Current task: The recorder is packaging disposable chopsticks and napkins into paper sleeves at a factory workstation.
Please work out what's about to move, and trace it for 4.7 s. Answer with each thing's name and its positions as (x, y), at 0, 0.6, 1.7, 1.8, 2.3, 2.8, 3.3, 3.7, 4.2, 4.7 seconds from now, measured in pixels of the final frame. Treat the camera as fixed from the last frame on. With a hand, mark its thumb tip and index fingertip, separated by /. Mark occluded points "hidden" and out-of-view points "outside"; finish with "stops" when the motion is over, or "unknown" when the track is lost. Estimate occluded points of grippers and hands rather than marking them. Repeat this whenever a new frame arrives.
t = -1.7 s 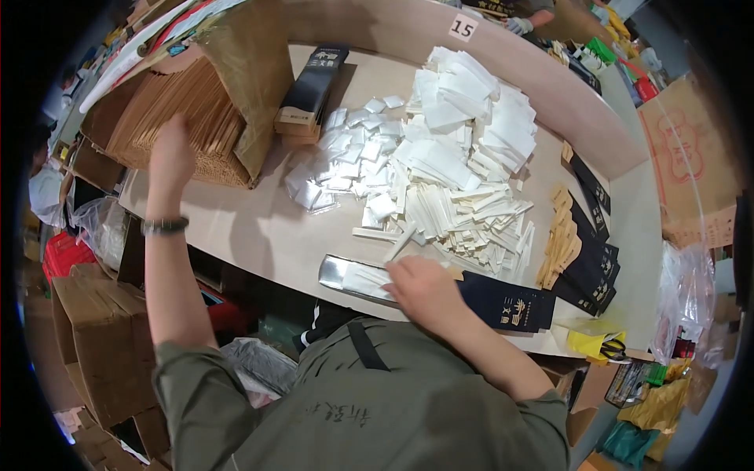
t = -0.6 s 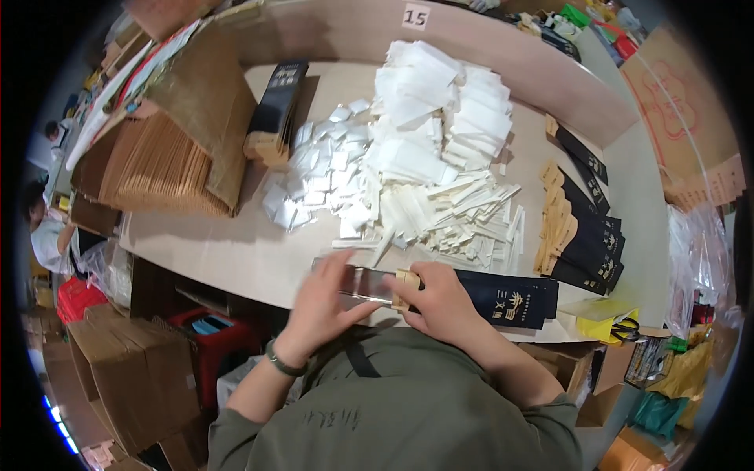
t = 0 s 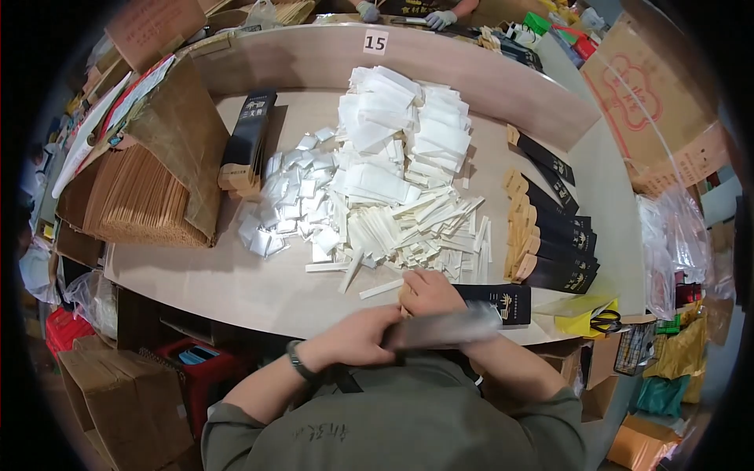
metal scoop: (442, 329) (345, 311) (340, 309) (340, 309) (340, 309) (340, 309) (340, 309) (345, 308) (454, 320) (359, 317)
black paper sleeve: (477, 301) (459, 304) (433, 313) (433, 313) (460, 304) (453, 304) (449, 310) (463, 304) (549, 234) (549, 234)
pair of wooden chopsticks: hidden hidden hidden hidden hidden (217, 247) (353, 298) hidden hidden hidden
small clear plastic packet: hidden hidden (319, 302) (302, 284) (307, 304) (307, 304) hidden hidden hidden hidden
left hand: (394, 354)/(399, 329) (346, 331)/(351, 292) (308, 300)/(300, 288) (288, 278)/(279, 263) (162, 195)/(162, 185) (204, 289)/(209, 289) (346, 301)/(346, 291) (343, 322)/(339, 287) (397, 351)/(405, 323) (331, 343)/(330, 303)
right hand: (396, 312)/(409, 299) (368, 310)/(379, 311) (379, 202)/(380, 203) (376, 202)/(378, 204) (356, 318)/(363, 311) (389, 330)/(393, 309) (383, 330)/(383, 304) (386, 326)/(374, 309) (421, 327)/(416, 306) (396, 306)/(405, 309)

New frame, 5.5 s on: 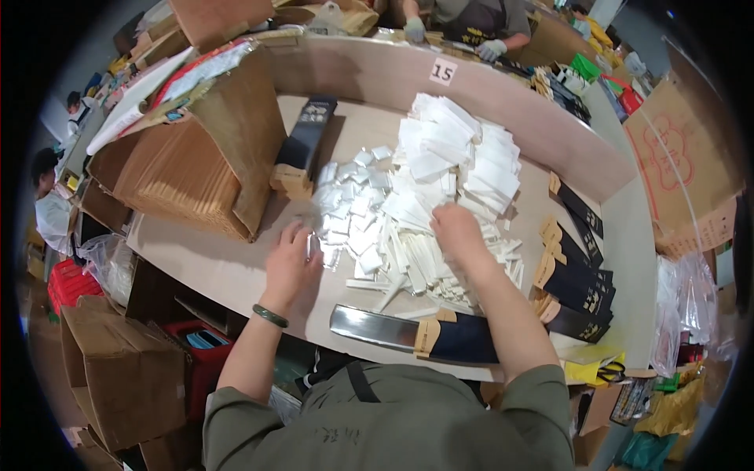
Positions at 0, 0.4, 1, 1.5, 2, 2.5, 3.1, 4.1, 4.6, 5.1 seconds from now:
metal scoop: (377, 329) (377, 329) (377, 329) (377, 329) (377, 329) (377, 329) (369, 294) (368, 286) (477, 351) (397, 314)
black paper sleeve: (574, 288) (574, 288) (574, 288) (574, 288) (574, 288) (574, 288) (562, 289) (576, 252) stops
black paper sleeve: (465, 339) (465, 339) (489, 337) (484, 338) (483, 339) (480, 346) (584, 256) (579, 208) hidden hidden
black paper sleeve: hidden hidden hidden hidden hidden hidden (481, 340) (481, 340) (503, 335) (495, 338)
pile of black paper sleeves: (575, 288) (575, 288) (575, 288) (575, 288) (575, 288) (575, 288) (568, 284) (574, 206) stops
pair of wooden chopsticks: hidden hidden hidden (199, 164) (355, 322) hidden hidden hidden hidden hidden
folded white napkin: hidden (448, 218) (371, 321) (372, 325) (378, 329) hidden hidden hidden hidden hidden
small clear plastic packet: (311, 245) (332, 275) (344, 317) hidden hidden hidden hidden hidden hidden hidden
left hand: (310, 253)/(309, 240) (325, 268)/(320, 272) (227, 199)/(223, 192) (183, 188)/(182, 177) (311, 318)/(312, 315) (396, 351)/(392, 312) (334, 318)/(322, 292) (339, 317)/(321, 291) (416, 378)/(435, 337) (355, 343)/(358, 309)
right hand: (436, 222)/(439, 223) (449, 228)/(454, 230) (389, 333)/(395, 330) (390, 341)/(397, 331) (413, 358)/(420, 341) (408, 348)/(403, 330) (565, 338)/(585, 277) (511, 238)/(507, 237) (448, 348)/(447, 325) (432, 324)/(442, 330)

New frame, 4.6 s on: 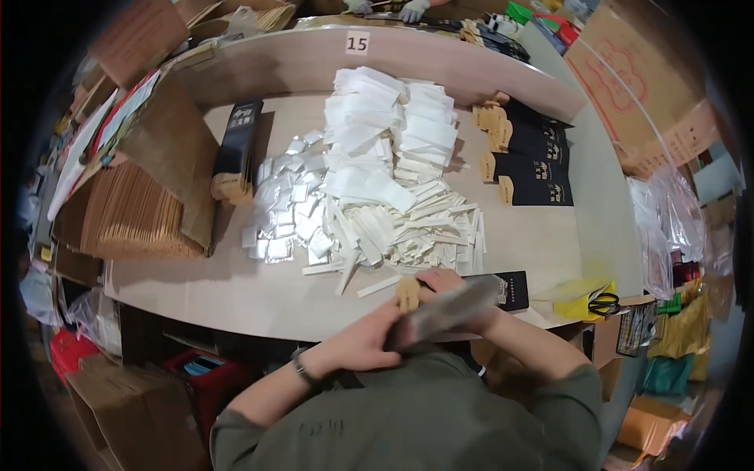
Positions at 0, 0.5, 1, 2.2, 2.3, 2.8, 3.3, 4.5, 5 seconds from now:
metal scoop: (445, 313) (358, 290) (327, 306) stops
black paper sleeve: (477, 290) (468, 294) (443, 300) (443, 300) (443, 300) (443, 300) (443, 300) (454, 297) (448, 306)
pair of wooden chopsticks: hidden hidden hidden hidden hidden hidden hidden (294, 309) (348, 297)
folded white napkin: hidden hidden hidden hidden hidden (386, 152) (377, 204) (346, 308) hidden
left hand: (394, 354)/(402, 308) (327, 333)/(320, 298) (314, 273)/(301, 238) (307, 221)/(307, 211) (305, 226)/(309, 218) (335, 315)/(339, 305) (184, 238)/(178, 231) (261, 318)/(263, 314) (337, 298)/(334, 291)
right hand: (422, 316)/(415, 293) (399, 295)/(411, 299) (449, 180)/(448, 179) (413, 205)/(417, 203) (400, 215)/(404, 212) (395, 181)/(398, 182) (401, 202)/(401, 199) (375, 322)/(376, 303) (388, 326)/(387, 305)

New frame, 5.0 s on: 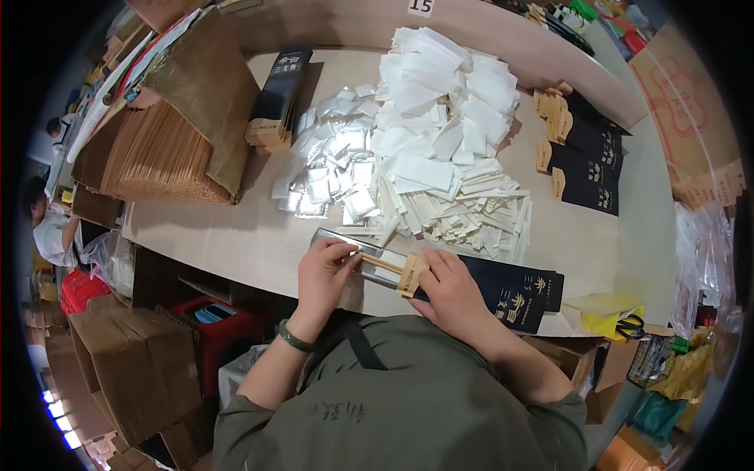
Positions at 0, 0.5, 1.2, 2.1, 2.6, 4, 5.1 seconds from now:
metal scoop: (359, 254) (403, 250) (400, 259) (363, 275) (363, 275) (363, 275) (405, 243)
black paper sleeve: (483, 293) (551, 240) (588, 213) stops
black paper sleeve: hidden (491, 285) (507, 285) (467, 284) (467, 284) (469, 292) (589, 199)
small clear plastic packet: hidden hidden hidden (353, 201) (316, 240) hidden hidden
left hand: (369, 262)/(367, 254) (361, 279)/(353, 254) (361, 288)/(359, 253) (350, 210)/(349, 195) (313, 239)/(313, 223) (361, 269)/(361, 256) (375, 286)/(367, 266)
right hand: (416, 302)/(421, 279) (476, 255)/(484, 246) (431, 276)/(444, 281) (500, 220)/(503, 219) (440, 178)/(445, 176) (403, 301)/(408, 279) (432, 284)/(454, 283)

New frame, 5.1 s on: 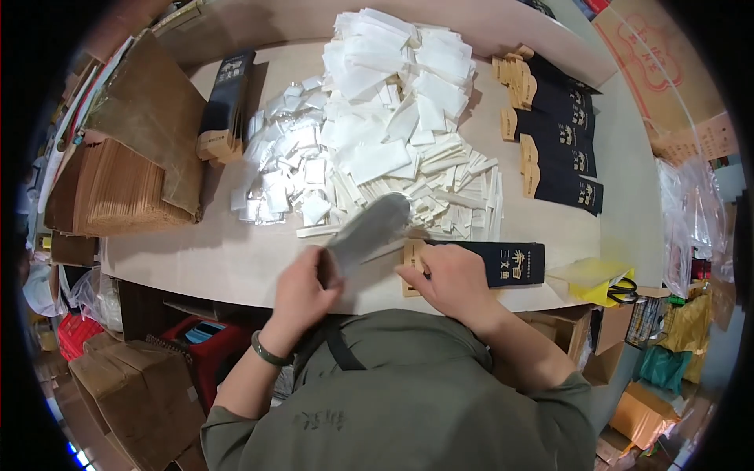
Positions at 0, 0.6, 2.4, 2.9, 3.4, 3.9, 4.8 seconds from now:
metal scoop: (368, 237) (310, 270) (310, 270) (310, 270) (310, 270) (332, 224) (338, 284)
black paper sleeve: (483, 265) (438, 270) (457, 261) (454, 268) (443, 279) (562, 180) (564, 196)
black paper sleeve: hidden hidden hidden hidden hidden (474, 262) (455, 266)
pair of wooden chopsticks: hidden hidden hidden (311, 278) (350, 262) hidden hidden
folded white napkin: hidden hidden (327, 260) (334, 275) hidden hidden hidden
left hand: (346, 285)/(334, 265) (321, 260)/(310, 221) (134, 186)/(134, 182) (252, 284)/(254, 284) (344, 261)/(341, 253) (323, 277)/(304, 262) (345, 302)/(344, 260)
right hand: (403, 275)/(427, 269) (427, 226)/(434, 225) (350, 259)/(356, 252) (382, 291)/(382, 270) (378, 293)/(378, 268) (489, 209)/(501, 202) (370, 277)/(375, 273)

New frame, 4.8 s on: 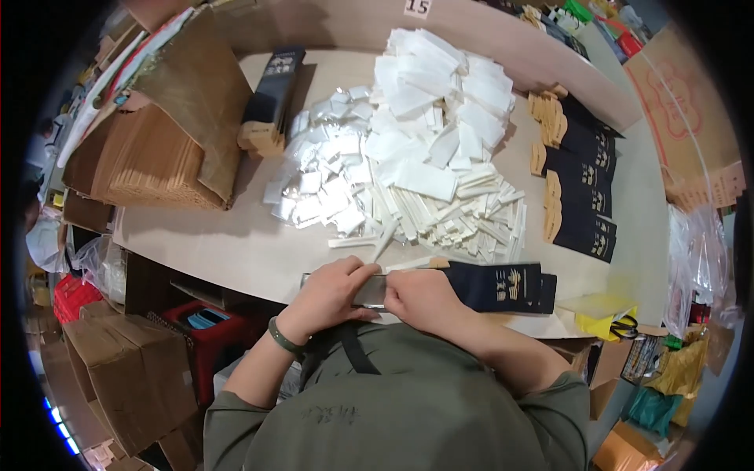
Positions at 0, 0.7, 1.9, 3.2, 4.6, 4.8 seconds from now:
metal scoop: (363, 291) (353, 279) (353, 279) (353, 279) (389, 275) (368, 289)
black paper sleeve: (474, 287) (458, 289) (485, 287) (465, 301) (583, 231) (583, 231)
black paper sleeve: hidden hidden hidden hidden (498, 289) (476, 286)
folded white napkin: hidden (421, 183) (364, 275) (376, 274) hidden hidden
left hand: (366, 309)/(371, 269) (341, 276)/(340, 266) (195, 153)/(189, 153) (356, 281)/(354, 274) (358, 304)/(358, 265) (362, 313)/(371, 264)
right hand: (393, 288)/(399, 285) (439, 191)/(443, 190) (393, 284)/(395, 278) (404, 313)/(412, 295) (426, 279)/(438, 286) (400, 287)/(407, 288)

